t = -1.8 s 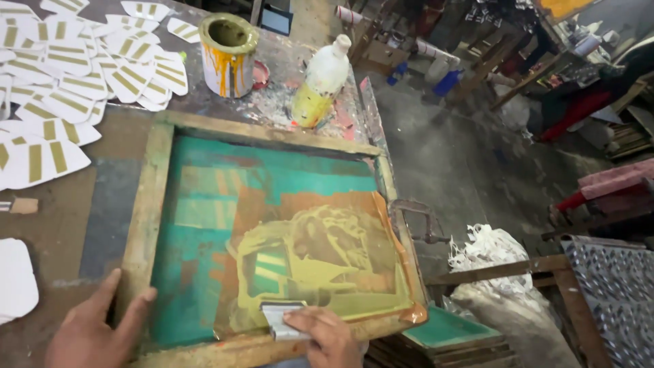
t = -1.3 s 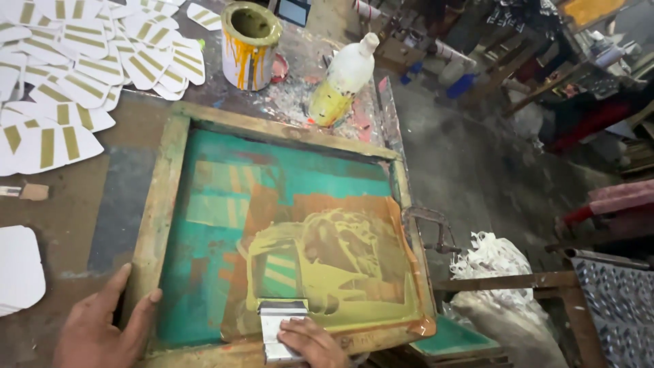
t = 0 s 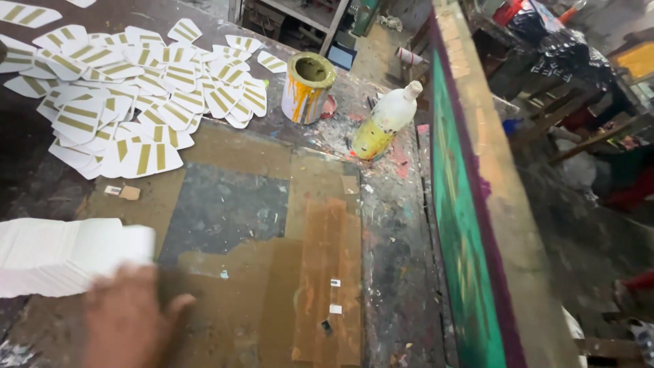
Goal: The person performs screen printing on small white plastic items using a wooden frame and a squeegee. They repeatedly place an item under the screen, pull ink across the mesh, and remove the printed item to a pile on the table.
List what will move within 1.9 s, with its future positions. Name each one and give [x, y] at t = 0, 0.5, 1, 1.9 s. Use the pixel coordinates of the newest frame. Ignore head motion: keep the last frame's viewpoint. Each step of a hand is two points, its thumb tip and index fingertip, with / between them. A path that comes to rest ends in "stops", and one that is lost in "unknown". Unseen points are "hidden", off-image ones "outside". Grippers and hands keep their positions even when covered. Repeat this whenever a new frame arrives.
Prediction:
white plastic piece: [133, 250] [295, 273] [313, 295] hidden
left hand: [194, 298]/[155, 265] [324, 339]/[314, 281] outside/[305, 302] [176, 315]/[155, 276]

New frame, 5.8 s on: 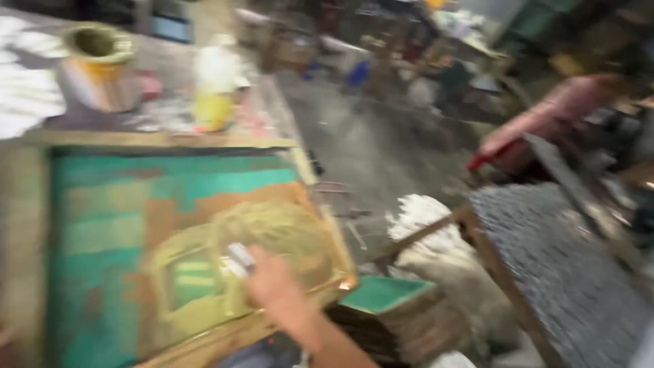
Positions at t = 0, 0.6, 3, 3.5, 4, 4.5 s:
wooden screen frame with green mesh: [169, 250] [176, 254] [132, 222] stops
small squeegee: [239, 261] [162, 273] hidden hidden hidden hidden
left hand: [30, 344]/[7, 323] outside outside outside outside outside
right hand: [249, 280]/[246, 267] [194, 285]/[166, 278] unknown

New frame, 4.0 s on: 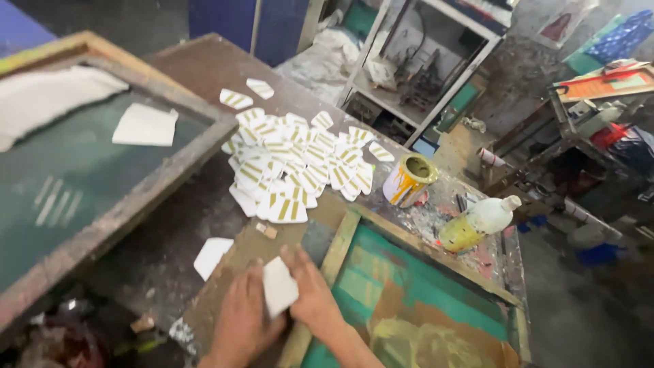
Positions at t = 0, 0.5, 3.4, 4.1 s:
small stack of blank white pieces: [278, 286] [265, 305] [255, 296] [259, 310]
long stack of blank white pieces: [51, 98] [51, 98] outside [226, 256]
left hand: [280, 312]/[254, 261] [204, 266]/[193, 261] outside [229, 292]/[216, 233]
right hand: [292, 298]/[287, 252] [289, 313]/[262, 275] [278, 308]/[272, 293] [273, 314]/[259, 283]

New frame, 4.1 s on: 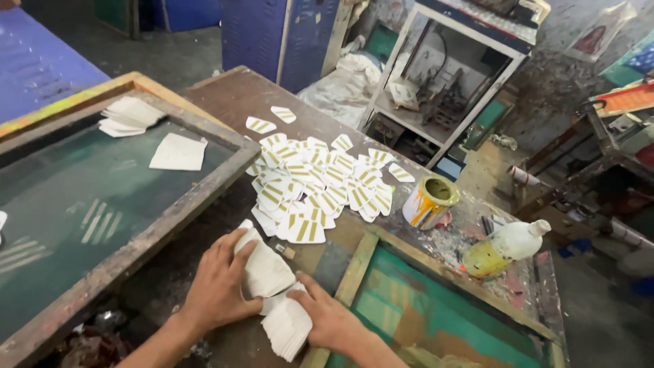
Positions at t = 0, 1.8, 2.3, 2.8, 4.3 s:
wooden screen frame with green mesh: [439, 315] [439, 315] [419, 354] [398, 332] hidden
long stack of blank white pieces: [262, 266] [229, 270] [251, 286] stops
left hand: [261, 302]/[252, 243] [317, 308]/[302, 269] [302, 367]/[291, 317] [278, 329]/[276, 321] outside
right hand: [301, 328]/[289, 295] outside outside outside unknown

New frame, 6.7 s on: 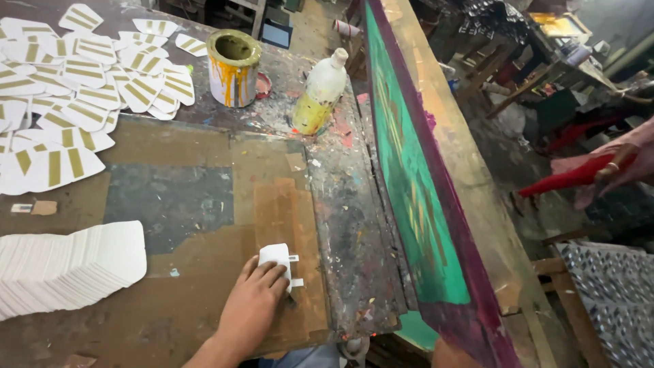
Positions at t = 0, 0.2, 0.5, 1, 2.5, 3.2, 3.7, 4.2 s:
wooden screen frame with green mesh: hidden [434, 193] [282, 227] [271, 241] hidden hidden hidden [411, 191]
small squeegee: hidden hidden [379, 273] [315, 309] hidden hidden hidden hidden
white plastic piece: [275, 266] [274, 271] hidden hidden [248, 247] hidden hidden hidden
white plastic piece: hidden hidden hidden hidden hidden [136, 238] [237, 252] [274, 259]
left hand: [279, 294]/[283, 282] [281, 297]/[279, 276] [140, 305]/[144, 254] [149, 326]/[115, 292] [223, 235]/[223, 227] [207, 284]/[170, 247] [273, 303]/[254, 253] [297, 332]/[283, 276]

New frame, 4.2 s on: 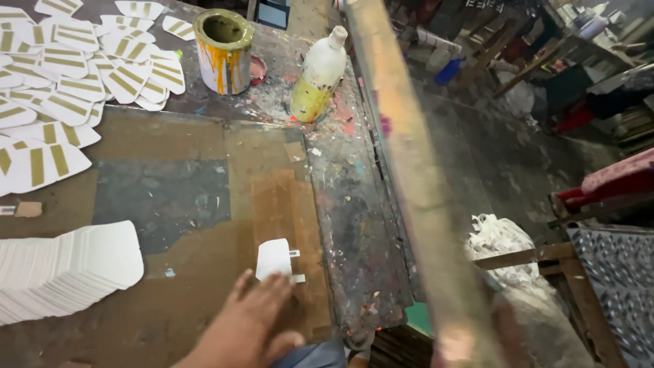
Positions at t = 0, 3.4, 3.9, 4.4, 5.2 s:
wooden screen frame with green mesh: [419, 184] hidden [271, 229] [269, 233] hidden
small squeegee: hidden hidden [290, 313] [267, 318] hidden
white plastic piece: hidden [272, 247] hidden hidden [272, 276]
left hand: [297, 338]/[283, 279] [298, 317]/[285, 259] [143, 299]/[120, 274] [151, 317]/[112, 290] [262, 233]/[264, 226]

